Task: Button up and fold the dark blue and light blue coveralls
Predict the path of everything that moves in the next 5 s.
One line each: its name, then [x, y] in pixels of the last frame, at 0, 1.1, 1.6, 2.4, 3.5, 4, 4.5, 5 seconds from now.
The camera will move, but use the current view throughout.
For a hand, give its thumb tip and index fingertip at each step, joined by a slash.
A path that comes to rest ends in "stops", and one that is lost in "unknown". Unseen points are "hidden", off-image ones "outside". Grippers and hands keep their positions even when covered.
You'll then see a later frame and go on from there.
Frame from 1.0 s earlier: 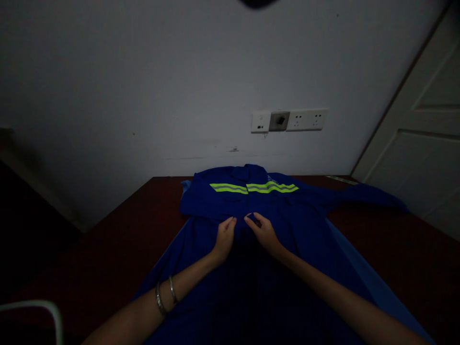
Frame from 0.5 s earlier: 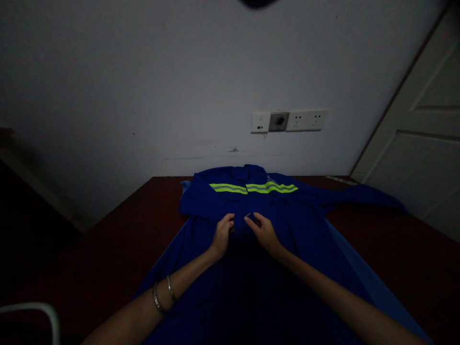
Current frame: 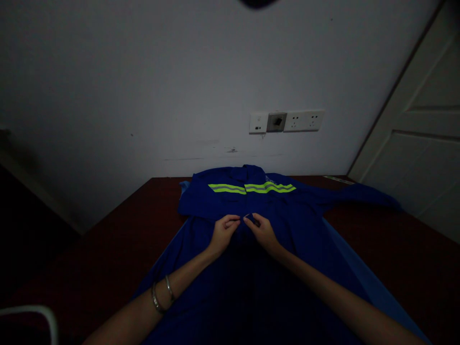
right hand: [245, 219]/[245, 222] [241, 220]/[253, 228] [244, 220]/[250, 226] [244, 221]/[251, 227] [242, 227]/[243, 219] [241, 225]/[247, 224] [244, 224]/[241, 223] [245, 225]/[243, 227]

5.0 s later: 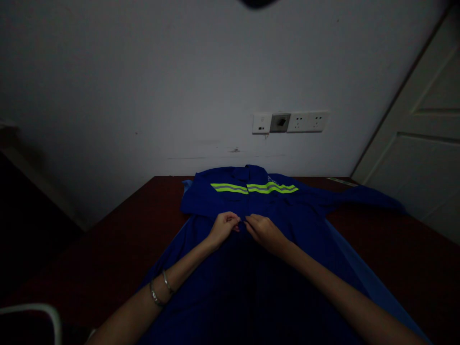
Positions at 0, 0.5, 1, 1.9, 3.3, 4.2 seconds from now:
left hand: [242, 220]/[240, 222] [244, 220]/[242, 222] [242, 217]/[240, 222] [245, 223]/[243, 223] [244, 227]/[247, 232] [242, 221]/[239, 224]

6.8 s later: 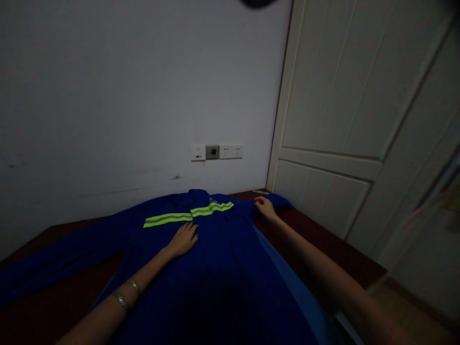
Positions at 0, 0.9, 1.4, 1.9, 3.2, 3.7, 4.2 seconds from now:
right hand: [256, 203]/[253, 200] [292, 195]/[291, 199] unknown

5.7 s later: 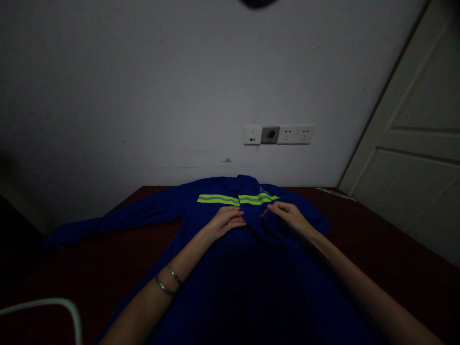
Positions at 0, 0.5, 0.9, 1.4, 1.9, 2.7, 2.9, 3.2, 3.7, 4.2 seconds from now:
left hand: [245, 213]/[242, 211] [251, 218]/[250, 220] [250, 216]/[249, 218] [252, 215]/[250, 214] [253, 215]/[252, 214] [247, 213]/[249, 215] [251, 218]/[251, 219] [252, 219]/[252, 228] [253, 219]/[250, 225] [251, 215]/[248, 222]
right hand: [269, 207]/[274, 216] [259, 222]/[253, 214] [256, 228]/[258, 228] [258, 225]/[252, 229] [256, 223]/[258, 232] [255, 223]/[258, 233] [254, 227]/[254, 234] [255, 230]/[255, 235] [255, 227]/[254, 234] [253, 226]/[252, 233]

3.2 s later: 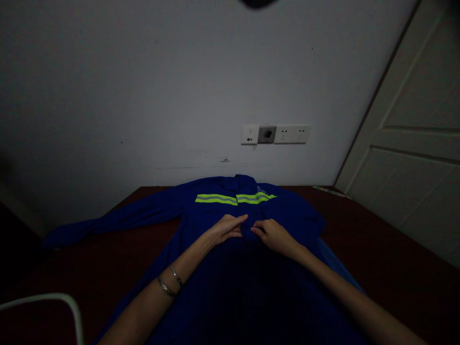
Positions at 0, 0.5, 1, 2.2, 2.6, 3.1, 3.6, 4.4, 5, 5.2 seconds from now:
right hand: [252, 228]/[252, 233] [251, 226]/[250, 232] [249, 224]/[248, 232] [254, 223]/[257, 232] [255, 224]/[256, 233] [254, 223]/[256, 232] [253, 227]/[256, 236] [254, 226]/[255, 234] [260, 218]/[263, 225] [258, 224]/[259, 228]

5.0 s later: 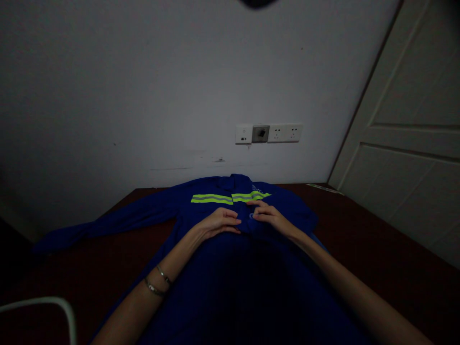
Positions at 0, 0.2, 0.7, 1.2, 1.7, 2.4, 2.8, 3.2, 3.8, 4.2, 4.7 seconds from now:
left hand: [241, 223]/[241, 223] [242, 224]/[244, 223] [246, 225]/[244, 226] [247, 228]/[245, 232] [246, 222]/[243, 227] [245, 231]/[244, 232] [249, 222]/[244, 226] [251, 228]/[250, 233] [248, 220]/[243, 226] [246, 216]/[243, 215] [248, 213]/[248, 211]
right hand: [253, 217]/[257, 223] [251, 222]/[252, 226] [250, 231]/[251, 235] [252, 238]/[251, 241] [254, 234]/[255, 238] [256, 238]/[257, 245] [251, 235]/[245, 233] [257, 243]/[255, 250] [256, 237]/[255, 242] [252, 232]/[250, 233] [251, 224]/[249, 227]

